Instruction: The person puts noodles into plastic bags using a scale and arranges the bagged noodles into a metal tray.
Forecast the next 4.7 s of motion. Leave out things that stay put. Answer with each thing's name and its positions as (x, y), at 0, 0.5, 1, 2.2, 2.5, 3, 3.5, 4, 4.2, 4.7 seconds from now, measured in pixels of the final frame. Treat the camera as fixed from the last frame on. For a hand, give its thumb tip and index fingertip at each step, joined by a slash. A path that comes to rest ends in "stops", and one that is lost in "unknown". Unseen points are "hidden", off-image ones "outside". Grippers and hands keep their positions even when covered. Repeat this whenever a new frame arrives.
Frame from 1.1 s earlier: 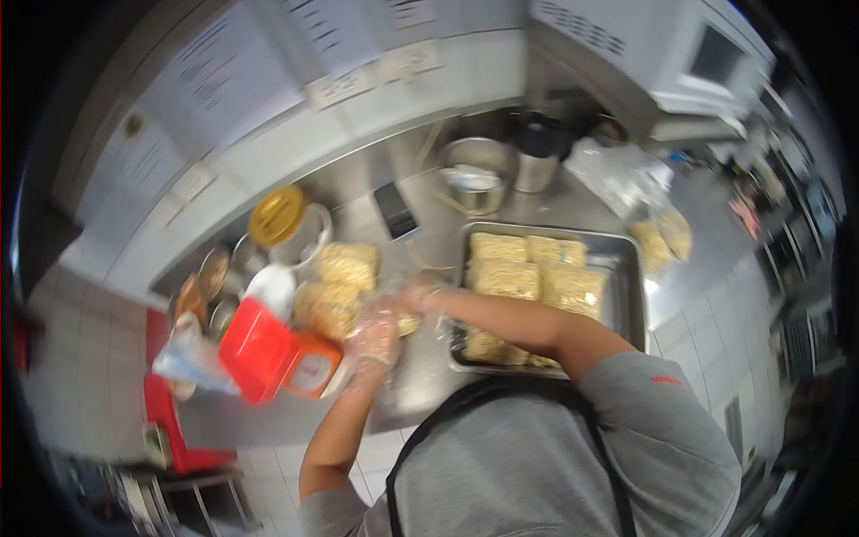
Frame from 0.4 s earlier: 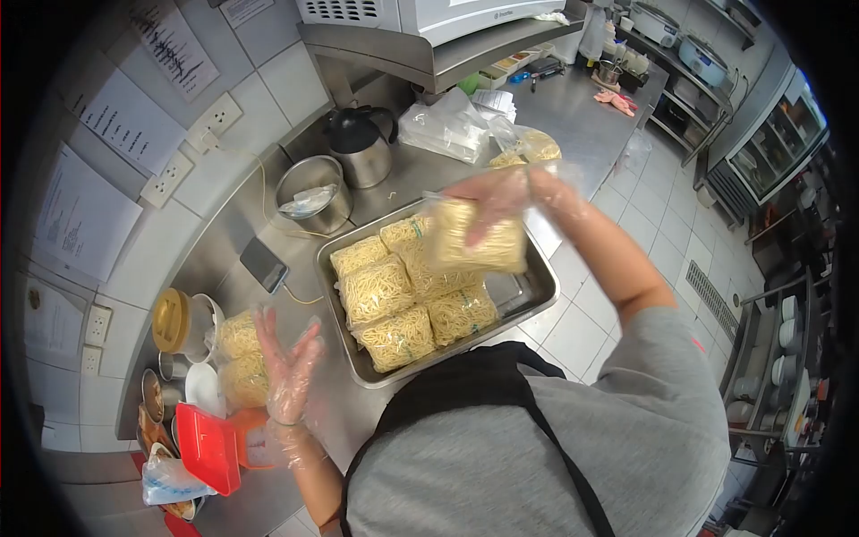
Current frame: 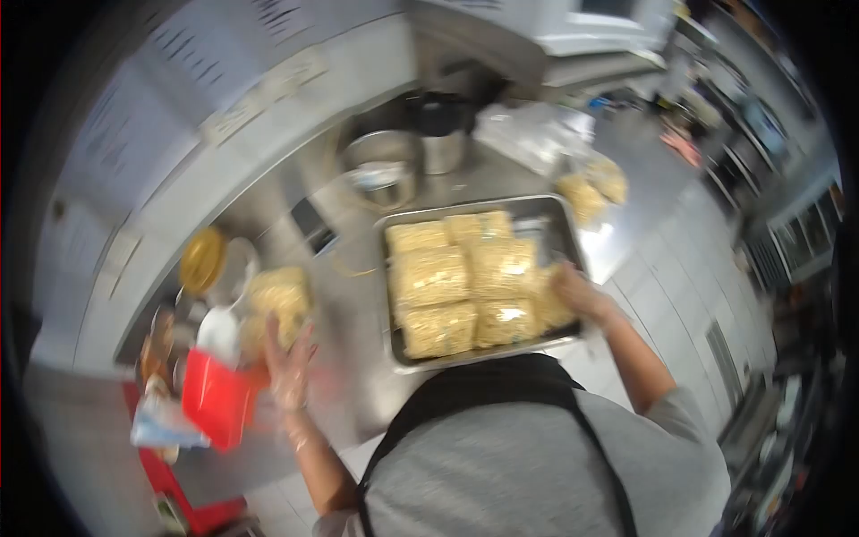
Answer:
clear bag of yellow noodles: (266, 336) (278, 336) (277, 330) (311, 342) (314, 353) (328, 343) (335, 339) (338, 330) (338, 327) (380, 297)
left hand: (301, 333)/(269, 316) (252, 331)/(233, 338) (286, 327)/(277, 326) (275, 370)/(267, 366) (280, 369)/(269, 364) (300, 341)/(292, 335) (303, 349)/(312, 350) (336, 347)/(319, 320) (335, 341)/(320, 315) (394, 310)/(359, 274)
right hand: (554, 283)/(559, 265) (491, 248)/(490, 198) (415, 271)/(390, 234) (304, 288)/(308, 280) (301, 297)/(299, 277) (316, 321)/(317, 316) (329, 324)/(337, 323) (352, 322)/(349, 316) (332, 306)/(343, 297) (375, 295)/(386, 235)

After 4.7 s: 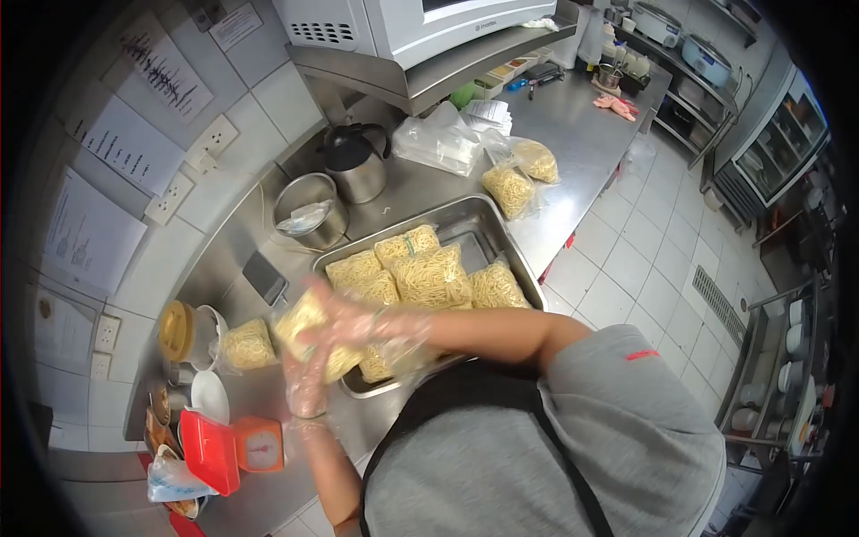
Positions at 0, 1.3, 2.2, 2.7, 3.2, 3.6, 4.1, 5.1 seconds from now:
clear bag of yellow noodles: (318, 336) (492, 264) stops
clear bag of yellow noodles: (248, 345) (254, 346) (366, 378) (423, 288) (416, 321) (382, 319) (370, 312) (336, 291)
left hand: (323, 347)/(295, 319) (230, 349)/(225, 355) (241, 315)/(224, 297) (314, 313)/(289, 313) (335, 332)/(325, 325) (337, 314)/(322, 294) (336, 315)/(338, 312) (311, 294)/(309, 278)
right hand: (302, 338)/(309, 279) (480, 258)/(476, 216) (279, 355)/(233, 310) (382, 261)/(377, 237) (379, 314)/(357, 269) (352, 279)/(352, 276) (362, 282)/(376, 297) (330, 283)/(317, 275)

